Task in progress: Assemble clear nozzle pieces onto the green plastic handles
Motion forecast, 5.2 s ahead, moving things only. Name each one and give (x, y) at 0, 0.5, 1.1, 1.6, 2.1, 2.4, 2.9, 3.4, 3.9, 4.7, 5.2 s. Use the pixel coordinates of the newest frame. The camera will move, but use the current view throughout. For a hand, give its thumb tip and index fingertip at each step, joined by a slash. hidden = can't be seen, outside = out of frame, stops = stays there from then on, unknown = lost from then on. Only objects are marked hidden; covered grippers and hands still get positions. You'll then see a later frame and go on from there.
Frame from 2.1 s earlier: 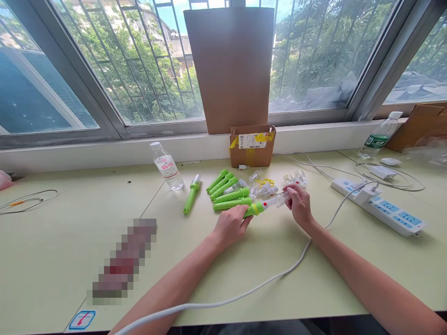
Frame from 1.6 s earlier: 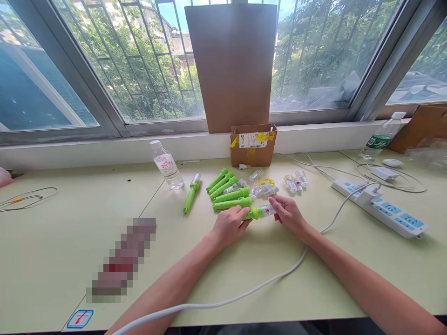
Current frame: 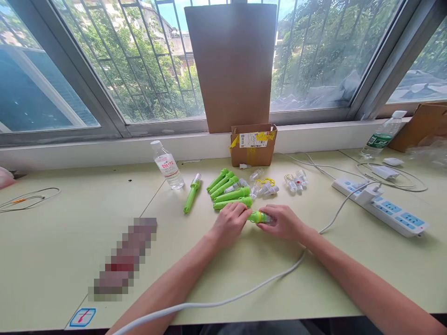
left hand: (245, 216)/(252, 214) (251, 219)/(242, 214) (250, 217)/(243, 211) (247, 211)/(241, 206) (244, 208)/(239, 209) (246, 215)/(243, 209) (247, 209)/(239, 217) (249, 217)/(241, 218) (253, 219)/(244, 224) (254, 227)/(243, 228) (255, 228)/(243, 230)
right hand: (260, 226)/(261, 219) (261, 221)/(259, 214) (261, 222)/(266, 214) (261, 220)/(261, 211) (262, 221)/(260, 213) (263, 220)/(264, 214) (267, 218)/(262, 214) (264, 218)/(267, 217) (270, 213)/(264, 213) stops

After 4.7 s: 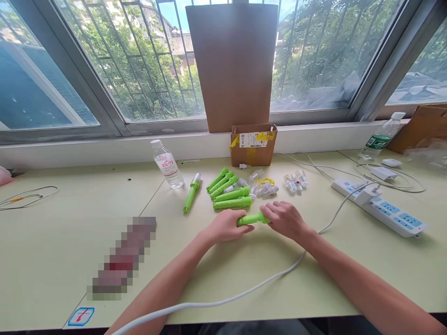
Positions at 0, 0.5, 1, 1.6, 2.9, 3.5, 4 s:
left hand: (254, 227)/(243, 228) (255, 227)/(243, 230) (250, 241)/(239, 242) (246, 232)/(240, 234) (241, 224)/(242, 226) (248, 235)/(244, 239) (245, 226)/(244, 231)

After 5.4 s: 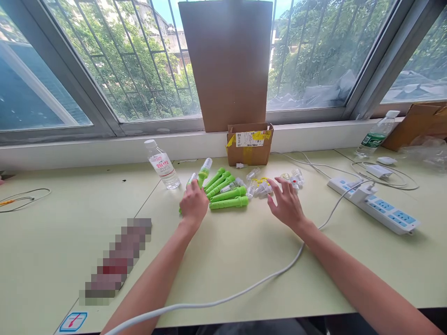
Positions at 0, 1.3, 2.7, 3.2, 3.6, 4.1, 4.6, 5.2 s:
green plastic handle with red-dotted tip: (200, 181) (182, 189) (180, 199) stops
clear nozzle cap: (207, 165) (187, 179) stops
yellow plastic ring: (265, 181) (265, 181) (265, 181) (265, 181) (264, 181) (262, 181) (260, 182) (261, 199)
left hand: (202, 189)/(197, 182) (182, 193)/(180, 191) (238, 209)/(238, 200) (236, 209)/(236, 201) (235, 210)/(234, 206) stops
right hand: (271, 195)/(267, 181) (274, 193)/(273, 182) (271, 191)/(268, 183) (269, 175)/(265, 183) (265, 177)/(268, 188) (266, 179)/(266, 187) (263, 184)/(258, 180) (261, 198)/(258, 193)

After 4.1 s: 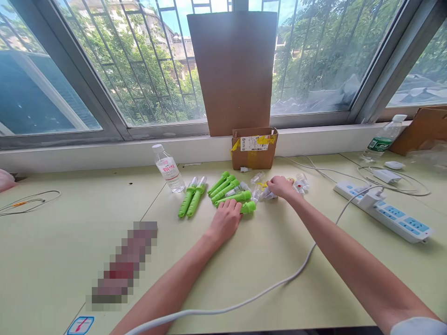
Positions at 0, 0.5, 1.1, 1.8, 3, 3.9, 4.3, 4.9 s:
green plastic handle: (238, 208) (240, 208) (240, 208) (240, 209) (242, 209) (242, 214) stops
yellow plastic ring: (268, 185) (266, 186) (267, 203) (261, 208) (260, 204) (257, 207) stops
left hand: (240, 214)/(240, 211) (241, 213)/(241, 210) (241, 213)/(242, 209) (242, 213)/(242, 210) (244, 214)/(244, 209) (245, 218)/(248, 207) (249, 222)/(255, 208) (249, 221)/(254, 207)
right hand: (271, 183)/(271, 191) (269, 188)/(263, 184) (266, 202)/(263, 197) (262, 206)/(262, 206) (262, 206)/(262, 202) (260, 209)/(259, 206) (258, 213)/(256, 209) (256, 216)/(255, 206)

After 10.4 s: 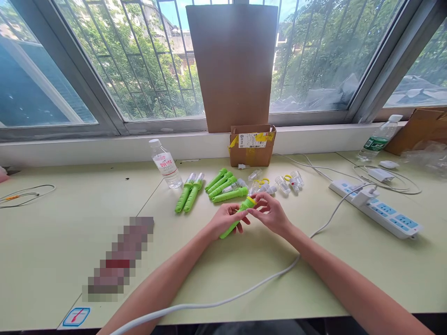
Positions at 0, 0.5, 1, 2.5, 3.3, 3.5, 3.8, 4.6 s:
green plastic handle: (236, 219) (236, 220) (247, 204) (245, 207) stops
yellow plastic ring: (251, 200) (251, 200) (260, 195) (258, 195) stops

